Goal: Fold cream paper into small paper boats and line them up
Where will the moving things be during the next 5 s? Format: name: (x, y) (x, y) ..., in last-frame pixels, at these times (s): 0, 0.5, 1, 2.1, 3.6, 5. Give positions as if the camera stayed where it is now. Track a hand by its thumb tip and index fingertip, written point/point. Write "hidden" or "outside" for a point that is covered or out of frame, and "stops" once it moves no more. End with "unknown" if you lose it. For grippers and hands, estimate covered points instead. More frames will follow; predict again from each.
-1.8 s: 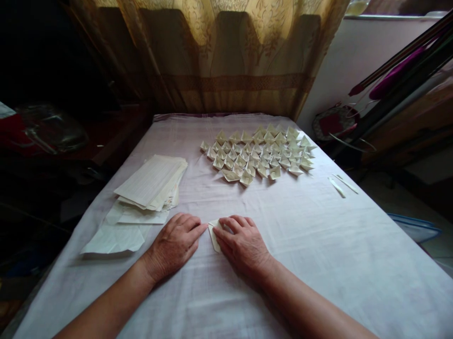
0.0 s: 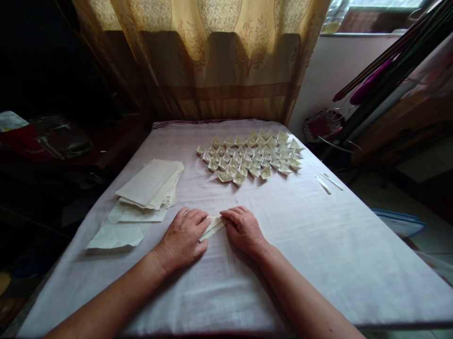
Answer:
left hand: (205, 236)/(212, 223) (203, 232)/(202, 228) (199, 229)/(203, 225) (210, 232)/(208, 226) (196, 227)/(200, 231) (201, 226)/(200, 231)
right hand: (229, 221)/(219, 216) (226, 224)/(218, 221) (228, 222)/(219, 220) (221, 222)/(220, 225) (208, 225)/(217, 222) (217, 230)/(214, 224)

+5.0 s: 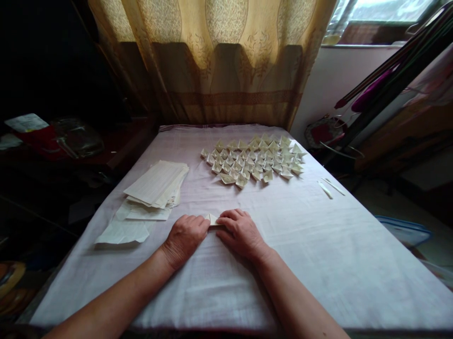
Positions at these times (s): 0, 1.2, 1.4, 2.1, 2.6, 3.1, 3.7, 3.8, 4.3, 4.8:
folded cream paper: (213, 220) (212, 226) (211, 226) (211, 225) (213, 228) (211, 226) (213, 226) (212, 226) (214, 221) (214, 191)
left hand: (204, 226)/(203, 231) (201, 219)/(205, 220) (200, 221)/(205, 219) (195, 224)/(204, 221) (209, 218)/(208, 219) (197, 218)/(197, 220) (200, 218)/(201, 220) (201, 218)/(200, 220) (210, 218)/(210, 218) (210, 191)/(213, 191)
right hand: (220, 230)/(217, 224) (223, 220)/(219, 221) (224, 220)/(218, 222) (223, 225)/(219, 223) (223, 227)/(216, 220) (227, 227)/(221, 223) (227, 221)/(226, 224) (223, 220)/(223, 221) (223, 218)/(222, 220) (219, 186)/(219, 182)

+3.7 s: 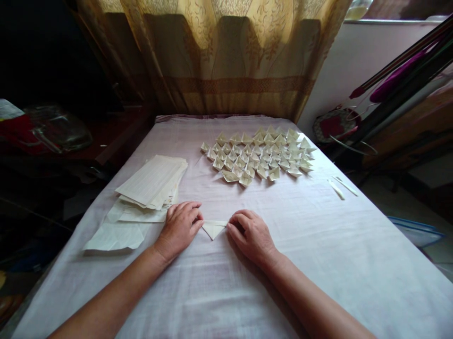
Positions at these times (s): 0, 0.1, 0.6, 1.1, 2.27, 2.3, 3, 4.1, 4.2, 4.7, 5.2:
folded cream paper: (214, 229) (213, 229) (215, 224) (216, 191) (219, 192) (219, 193) (217, 194) (214, 203) (214, 204) (218, 196) (214, 193)
left hand: (200, 220)/(201, 222) (201, 221)/(201, 223) (211, 222)/(211, 221) (211, 190)/(214, 191) (215, 191)/(220, 194) (216, 192)/(221, 194) (217, 195)/(221, 192) (215, 193)/(215, 196) (215, 193)/(213, 198) (215, 193)/(215, 197) (212, 191)/(209, 191)
right hand: (229, 224)/(228, 227) (226, 223)/(225, 223) (225, 221)/(224, 223) (221, 186)/(221, 181) (221, 180)/(218, 186) (221, 180)/(218, 186) (221, 186)/(220, 192) (220, 192)/(215, 194) (220, 191)/(214, 194) (222, 183)/(224, 190) (223, 184)/(227, 189)

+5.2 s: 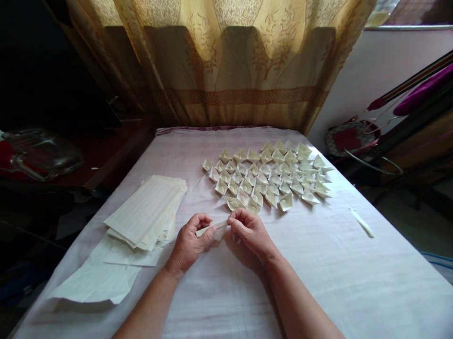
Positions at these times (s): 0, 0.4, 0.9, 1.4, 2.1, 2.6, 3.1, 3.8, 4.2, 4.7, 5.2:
folded cream paper: (217, 230) (219, 223) (219, 223) (217, 223) (213, 224) (215, 222) (216, 222) (212, 226) (210, 221) (211, 224) (209, 229)
left hand: (214, 228)/(210, 225) (202, 220)/(212, 219) (203, 222)/(214, 216) (205, 222)/(211, 218) (196, 224)/(200, 222) (200, 220)/(202, 215) (203, 222)/(205, 215) (197, 224)/(199, 222) (192, 223)/(198, 217) (195, 221)/(197, 220) (193, 226)/(193, 223)
right hand: (227, 220)/(231, 225) (232, 213)/(236, 218) (229, 213)/(234, 219) (227, 214)/(232, 220) (225, 215)/(230, 220) (226, 214)/(231, 218) (227, 213)/(232, 218) (223, 217)/(228, 219) (221, 223)/(222, 220) (222, 223)/(222, 220) (224, 220)/(222, 224)

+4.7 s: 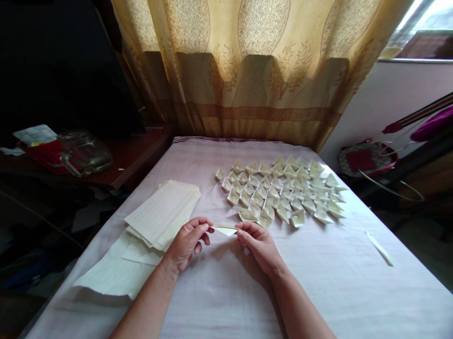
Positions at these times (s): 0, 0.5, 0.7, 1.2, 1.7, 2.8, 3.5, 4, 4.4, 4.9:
folded cream paper: (226, 231) (223, 236) (224, 236) (224, 238) (226, 237) (229, 250) (230, 253) (228, 256) stops
left hand: (211, 226)/(211, 226) (209, 231)/(208, 229) (210, 232)/(208, 229) (209, 234)/(209, 232) (207, 234)/(213, 231) (213, 250)/(208, 247) (217, 253)/(213, 255) (212, 260)/(209, 261) (207, 257)/(210, 254) (205, 257)/(210, 251)
right hand: (237, 231)/(236, 229) (239, 229)/(235, 232) (237, 230)/(236, 234) (236, 234)/(235, 234) (237, 233)/(237, 234) (239, 263)/(239, 264) (244, 264)/(241, 263) (244, 265)/(241, 258) (243, 264)/(240, 266) (243, 264)/(245, 268)

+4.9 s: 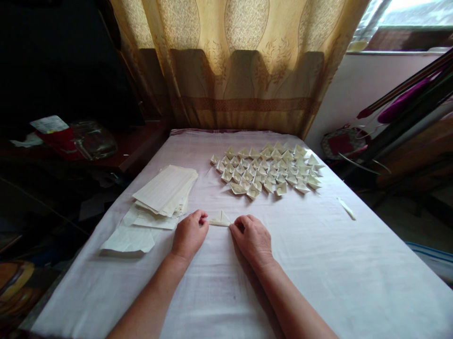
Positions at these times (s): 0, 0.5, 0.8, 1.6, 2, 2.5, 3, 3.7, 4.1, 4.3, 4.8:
folded cream paper: (220, 219) (220, 220) (220, 220) (220, 220) (221, 220) (221, 218) (222, 219) (220, 218) (216, 217) (215, 215) (209, 217)
left hand: (202, 222)/(206, 218) (204, 222)/(206, 223) (204, 222)/(206, 223) (206, 226)/(209, 224) (207, 223)/(207, 227) (205, 221)/(207, 225) (209, 223)/(208, 226) (207, 220)/(207, 222) stops
right hand: (234, 225)/(236, 228) (234, 225)/(236, 227) (234, 225)/(235, 228) (234, 228)/(232, 228) (232, 225)/(231, 226) (231, 222)/(231, 224) (226, 222)/(228, 219) (229, 218)/(226, 217) (226, 218)/(221, 221) (225, 218)/(219, 220) (218, 222)/(210, 221)

